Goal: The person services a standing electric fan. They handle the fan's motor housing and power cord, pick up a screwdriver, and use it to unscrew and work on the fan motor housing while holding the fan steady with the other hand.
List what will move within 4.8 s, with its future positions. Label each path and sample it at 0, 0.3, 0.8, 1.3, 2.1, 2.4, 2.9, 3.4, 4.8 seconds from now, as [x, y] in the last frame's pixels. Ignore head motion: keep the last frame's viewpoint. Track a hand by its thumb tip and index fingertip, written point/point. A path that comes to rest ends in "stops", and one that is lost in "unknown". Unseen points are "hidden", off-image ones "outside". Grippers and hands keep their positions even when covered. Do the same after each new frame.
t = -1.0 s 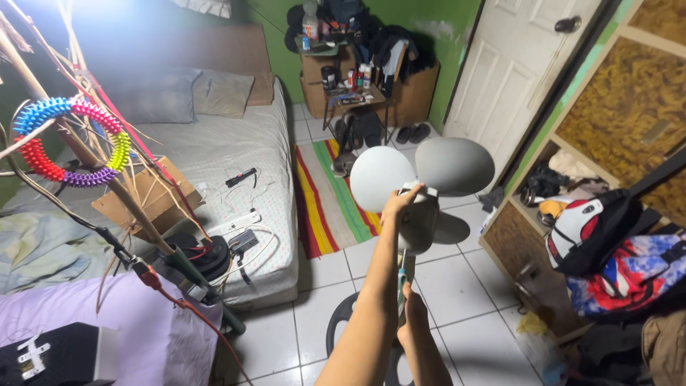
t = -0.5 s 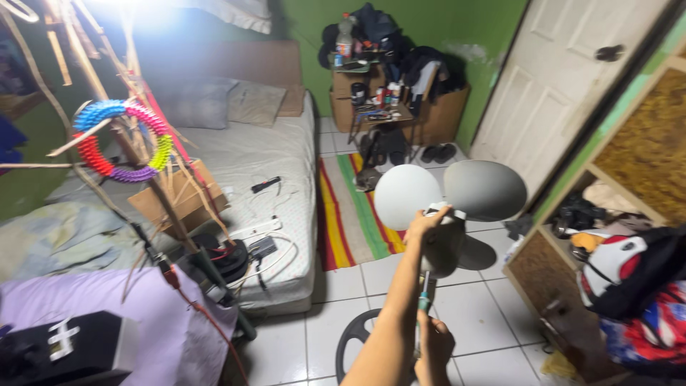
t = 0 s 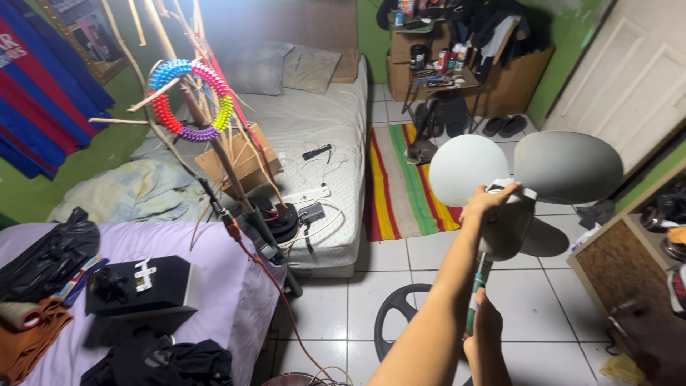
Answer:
right hand: [482, 291]/[474, 300] [473, 293]/[467, 304] [472, 289]/[473, 299] [486, 289]/[478, 290] [465, 287]/[453, 294] [467, 289]/[455, 293] [476, 293]/[473, 296] [466, 294]/[465, 303] [494, 299]/[475, 285]

